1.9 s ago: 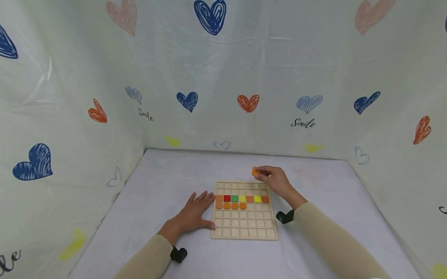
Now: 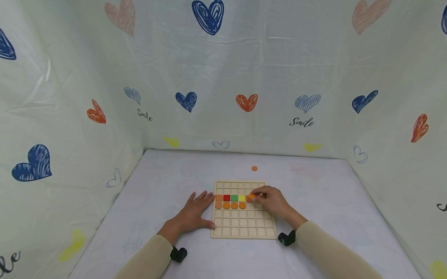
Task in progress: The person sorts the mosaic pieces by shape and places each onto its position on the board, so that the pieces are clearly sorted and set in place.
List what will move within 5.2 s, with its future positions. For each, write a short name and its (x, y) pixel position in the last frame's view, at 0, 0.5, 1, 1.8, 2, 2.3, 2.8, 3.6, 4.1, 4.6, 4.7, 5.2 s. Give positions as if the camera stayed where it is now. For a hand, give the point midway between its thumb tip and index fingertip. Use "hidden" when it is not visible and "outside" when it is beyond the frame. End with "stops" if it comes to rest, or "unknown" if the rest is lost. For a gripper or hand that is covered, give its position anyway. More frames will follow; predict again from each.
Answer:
right hand: (250, 199) (247, 206) (247, 207) (254, 194) (257, 184) (260, 171) (256, 166) (254, 170) (253, 168) (255, 164) (255, 164) (257, 168)

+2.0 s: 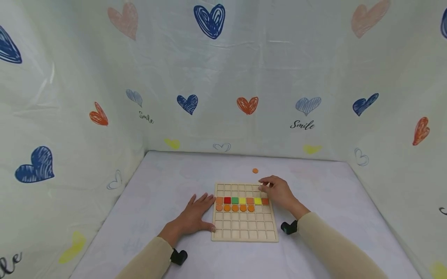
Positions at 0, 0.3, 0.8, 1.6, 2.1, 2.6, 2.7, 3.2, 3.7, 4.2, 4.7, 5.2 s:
orange round mosaic piece: (255, 170) (255, 170) (255, 170) (255, 171) (255, 169) (256, 166) (256, 166) (259, 170) (260, 177) (262, 191) (261, 206) hidden
right hand: (258, 186) (261, 173) (257, 168) (254, 172) (254, 170) (256, 167) (256, 166) (258, 170) (258, 178) (260, 194) (258, 208) unknown

